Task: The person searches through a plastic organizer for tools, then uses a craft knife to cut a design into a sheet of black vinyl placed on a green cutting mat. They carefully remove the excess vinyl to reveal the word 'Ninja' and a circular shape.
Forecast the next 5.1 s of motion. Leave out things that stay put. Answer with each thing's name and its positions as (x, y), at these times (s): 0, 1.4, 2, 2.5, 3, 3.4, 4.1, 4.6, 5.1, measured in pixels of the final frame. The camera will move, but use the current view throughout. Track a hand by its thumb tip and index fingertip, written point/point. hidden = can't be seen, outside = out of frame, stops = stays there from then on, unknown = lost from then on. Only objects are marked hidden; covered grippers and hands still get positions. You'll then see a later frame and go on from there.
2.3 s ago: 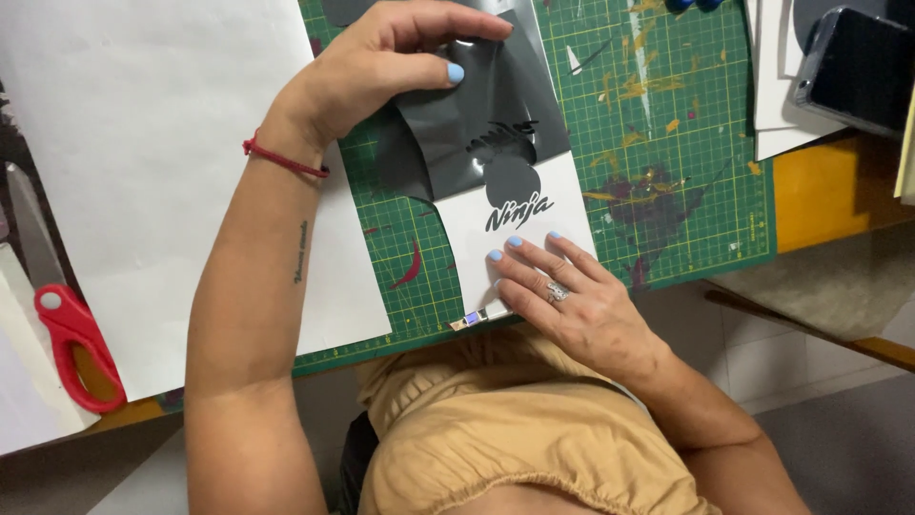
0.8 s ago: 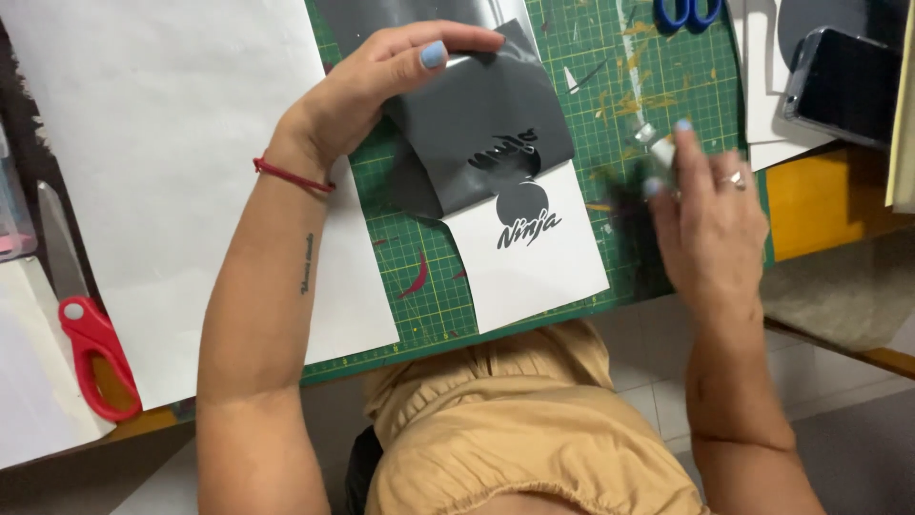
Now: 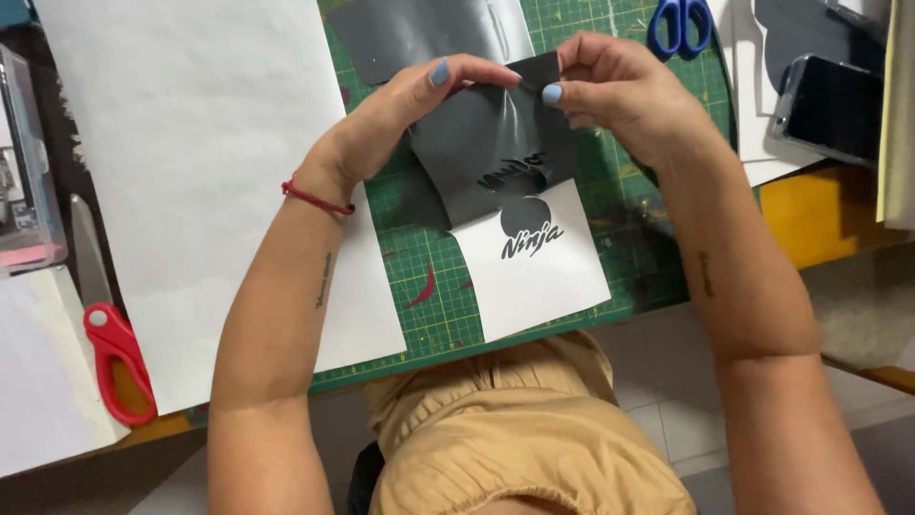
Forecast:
dark gray vinyl sheet: (493, 140) (500, 133) (499, 141) (498, 142) (500, 143) (504, 144) (506, 142) (506, 144) (507, 157)
left hand: (455, 66)/(517, 85) (445, 160)/(492, 85) (436, 152)/(488, 122) (435, 168)/(493, 120) (452, 146)/(492, 125) (460, 135)/(485, 146) (454, 126)/(487, 139) (464, 150)/(498, 133) (476, 168)/(503, 146)
right hand: (548, 95)/(548, 81) (566, 92)/(545, 75) (580, 116)/(549, 115) (592, 123)/(543, 122) (582, 116)/(543, 118) (580, 116)/(543, 123) (573, 97)/(530, 97) (553, 115)/(532, 105) (554, 125)/(531, 131)

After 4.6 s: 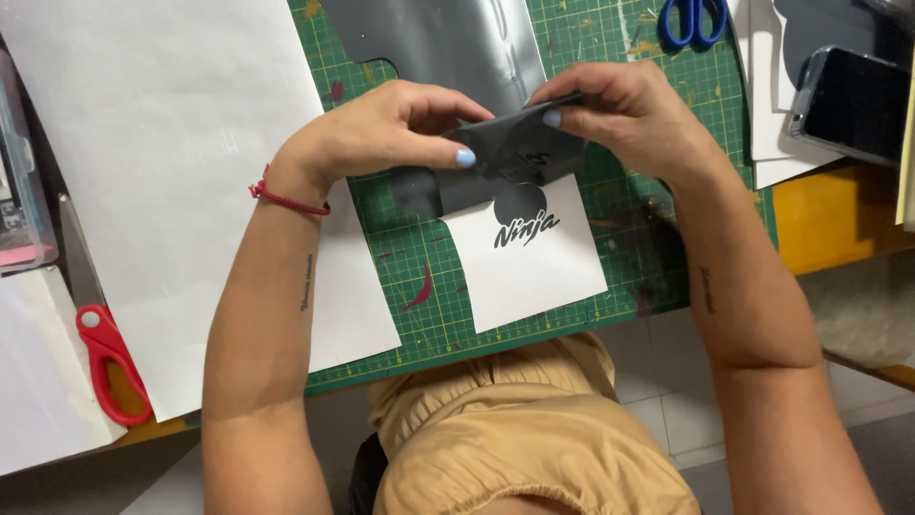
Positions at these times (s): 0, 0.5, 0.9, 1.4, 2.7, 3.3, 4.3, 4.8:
dark gray vinyl sheet: (506, 146) (507, 160) (511, 162) (511, 161) (494, 159) (499, 148) (492, 140) (492, 134)
left hand: (461, 153)/(497, 134) (474, 173)/(502, 148) (477, 193)/(499, 159) (497, 180)/(487, 166) (490, 143)/(476, 145) (489, 135)/(478, 137) (483, 115)/(488, 112) (480, 106)/(486, 98)
right hand: (555, 115)/(534, 104) (556, 125)/(532, 132) (572, 150)/(527, 129) (539, 154)/(534, 137) (466, 346)/(461, 264) stops

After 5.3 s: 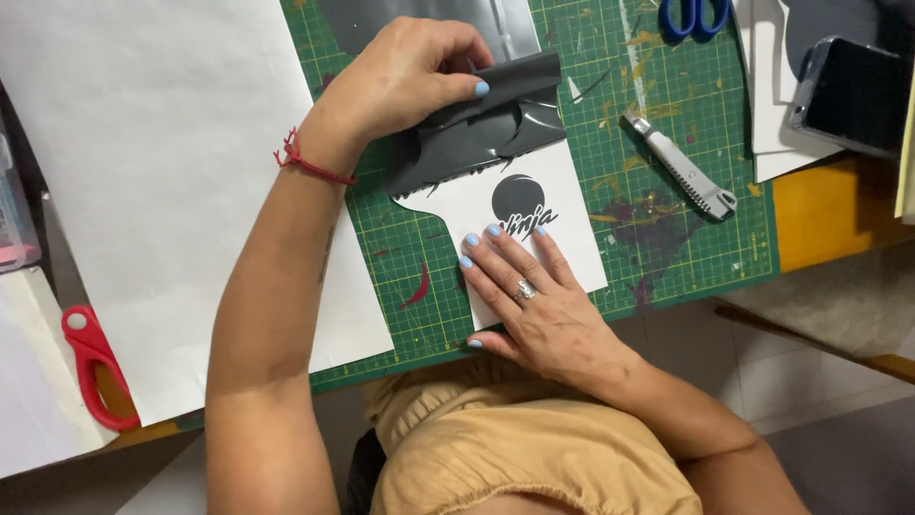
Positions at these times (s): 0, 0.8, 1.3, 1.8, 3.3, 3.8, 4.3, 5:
left hand: (476, 87)/(483, 82) (478, 70)/(489, 64) stops
right hand: (466, 341)/(462, 262) (474, 331)/(463, 268) (601, 222)/(624, 171) (499, 319)/(500, 252) unknown

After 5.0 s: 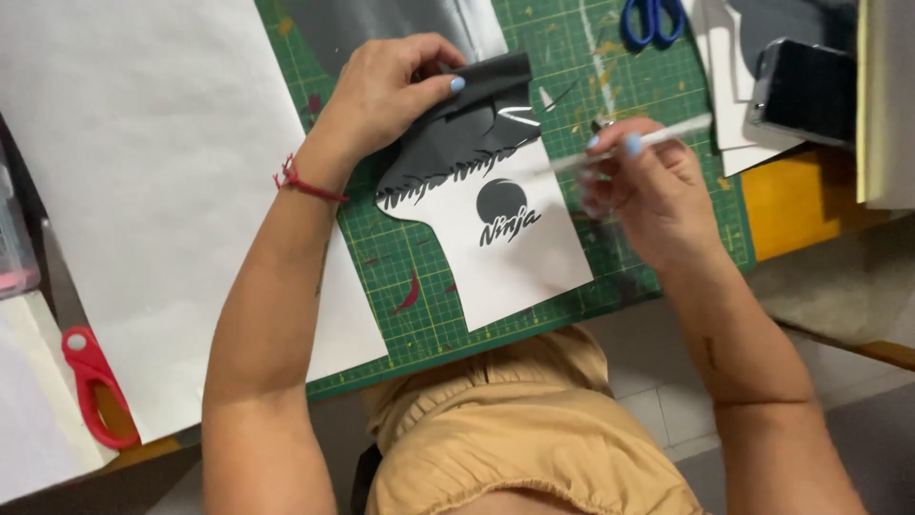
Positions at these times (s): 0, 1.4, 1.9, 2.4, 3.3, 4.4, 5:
thin white craft knife: (636, 143) (492, 309) stops
left hand: (450, 84)/(462, 77) (472, 93)/(459, 82) (471, 89)/(458, 78) (471, 82)/(452, 75) (463, 79)/(455, 64) (473, 72)/(453, 63) (473, 68)/(448, 62)
right hand: (632, 141)/(602, 160) (473, 329)/(466, 302) stops

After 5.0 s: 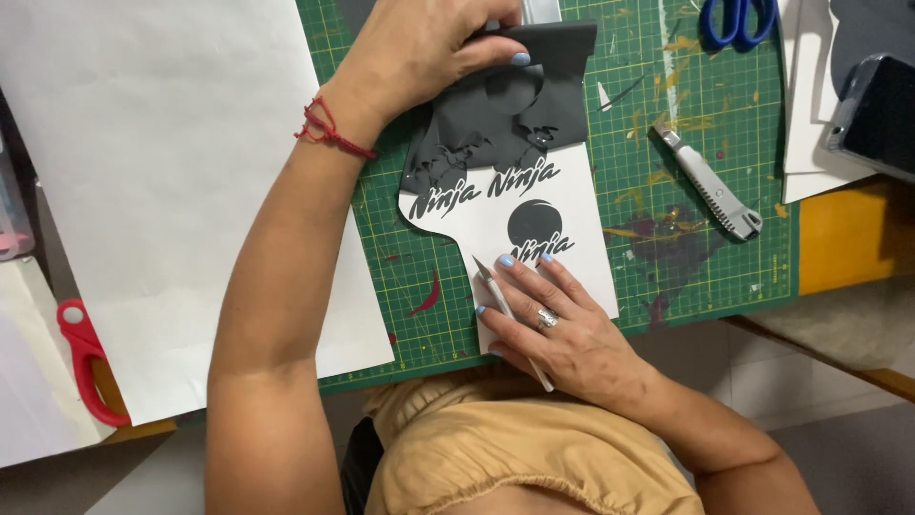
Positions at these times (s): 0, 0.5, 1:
thin white craft knife: (513, 323) (513, 323) (499, 310)
left hand: (520, 48)/(493, 37) (513, 41)/(493, 27) (516, 45)/(507, 25)
right hand: (489, 340)/(485, 313) (491, 340)/(484, 312) (476, 345)/(471, 298)

